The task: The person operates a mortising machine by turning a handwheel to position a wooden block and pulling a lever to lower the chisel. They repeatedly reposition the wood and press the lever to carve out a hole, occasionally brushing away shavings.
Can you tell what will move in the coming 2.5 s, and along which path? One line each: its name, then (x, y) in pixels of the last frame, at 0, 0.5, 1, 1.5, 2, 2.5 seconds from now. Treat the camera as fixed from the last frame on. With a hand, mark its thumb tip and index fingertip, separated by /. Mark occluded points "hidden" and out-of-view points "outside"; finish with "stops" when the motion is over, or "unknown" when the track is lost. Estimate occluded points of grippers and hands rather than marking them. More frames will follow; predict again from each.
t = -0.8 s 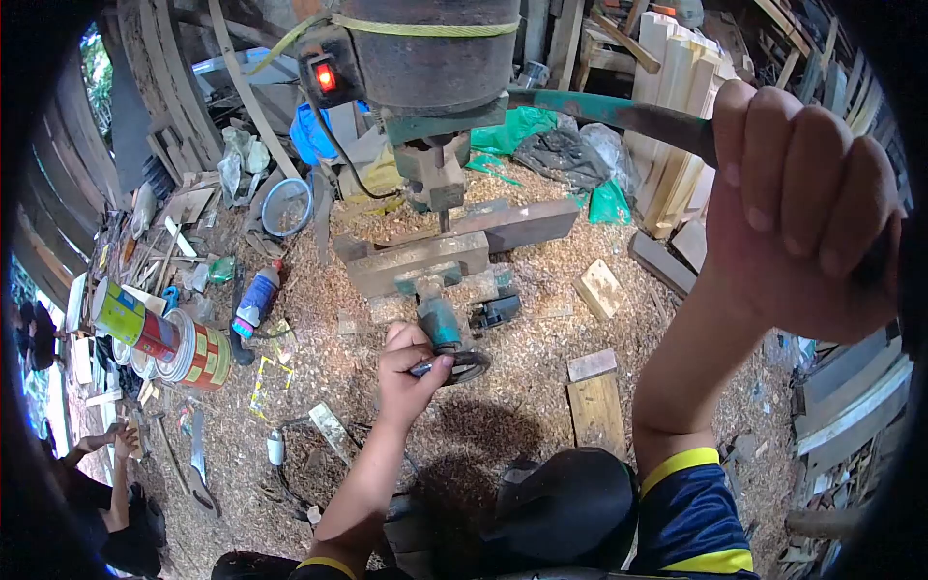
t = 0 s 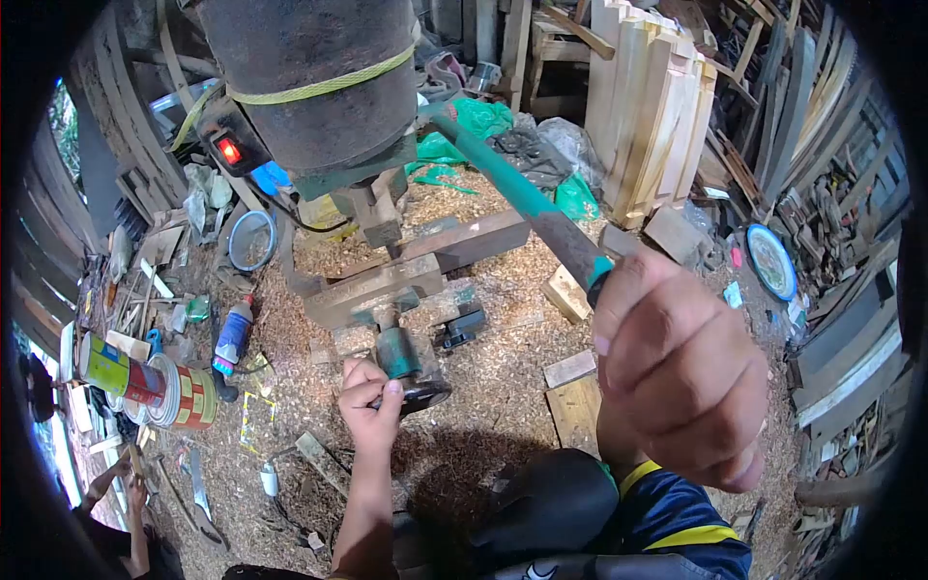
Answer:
green metal lever with black grip: (555, 231) (520, 237) (516, 248) outside hidden outside
left hand: (402, 381)/(393, 395) (401, 380)/(390, 397) (401, 382)/(390, 387) (410, 351)/(395, 359) (402, 349)/(392, 369) (381, 350)/(389, 363)
right hand: (714, 489)/(658, 451) (677, 462)/(619, 447) (680, 474)/(609, 446) unknown

